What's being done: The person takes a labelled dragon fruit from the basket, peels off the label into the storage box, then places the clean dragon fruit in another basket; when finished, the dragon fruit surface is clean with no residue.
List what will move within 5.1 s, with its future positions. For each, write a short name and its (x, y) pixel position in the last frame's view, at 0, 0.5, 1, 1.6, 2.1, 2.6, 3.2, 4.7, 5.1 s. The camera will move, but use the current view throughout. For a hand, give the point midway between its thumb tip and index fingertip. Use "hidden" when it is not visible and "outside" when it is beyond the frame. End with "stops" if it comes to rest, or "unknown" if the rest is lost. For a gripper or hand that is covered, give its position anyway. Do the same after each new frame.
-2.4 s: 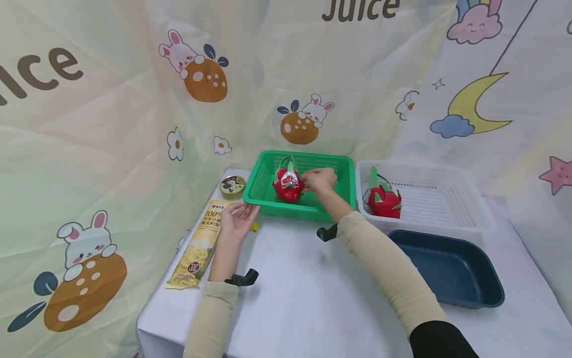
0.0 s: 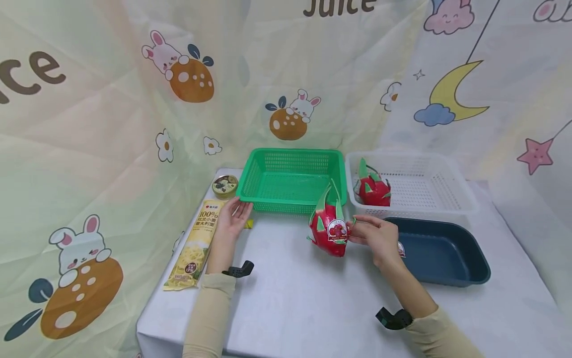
red dragon fruit: (329, 231) (326, 246) (324, 258) (321, 251) (319, 251) (319, 248) (319, 248) (319, 254) (319, 256)
round red and white label: (337, 232) (334, 248) (332, 259) (325, 248) (321, 247) (319, 242) (319, 242) (321, 252) (321, 254)
left hand: (240, 198) (240, 198) (241, 198) (240, 198) (241, 199) (256, 205) (295, 211) (309, 230) (307, 229)
right hand: (356, 220) (353, 236) (350, 246) (347, 242) (343, 242) (347, 235) (344, 226) (335, 240) (334, 244)

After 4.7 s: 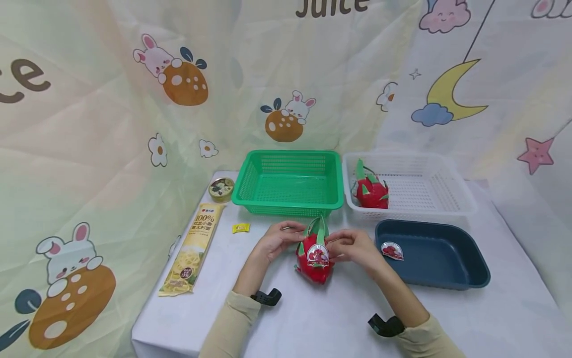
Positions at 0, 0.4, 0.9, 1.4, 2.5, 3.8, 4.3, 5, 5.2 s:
round red and white label: (317, 256) (317, 258) (316, 259) (317, 257) (320, 254) (355, 231) (377, 226) (404, 235) (407, 239)
right hand: (331, 244) (330, 248) (327, 251) (328, 252) (327, 246) (366, 223) (387, 218) (412, 230) (416, 232)

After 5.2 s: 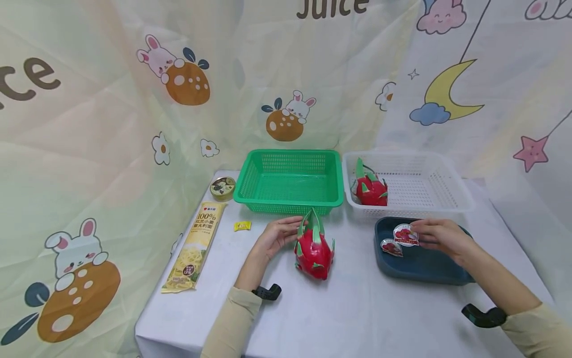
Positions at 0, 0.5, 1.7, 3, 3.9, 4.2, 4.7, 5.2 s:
round red and white label: (406, 235) (411, 242) (412, 249) stops
right hand: (414, 228) (420, 235) (430, 238) (369, 216) (333, 238) (333, 238) (335, 238) (342, 238)

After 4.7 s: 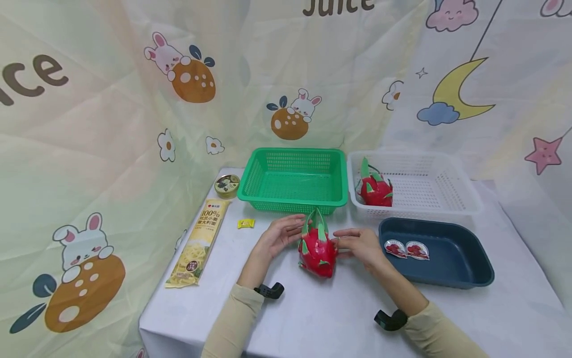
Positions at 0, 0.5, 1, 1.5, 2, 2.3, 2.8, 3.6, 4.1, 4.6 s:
red dragon fruit: (317, 253) (324, 253) (332, 255) (339, 252) (350, 250) (365, 238) (386, 212) (410, 182) (420, 179) (417, 187)
left hand: (305, 219) (309, 220) (312, 220) (313, 219) (315, 219) (321, 217) (332, 211) (346, 209) (355, 210) (356, 207)
right hand: (338, 238) (345, 239) (354, 238) (363, 235) (376, 232) (394, 221) (419, 197) (440, 168) (451, 166) (444, 174)

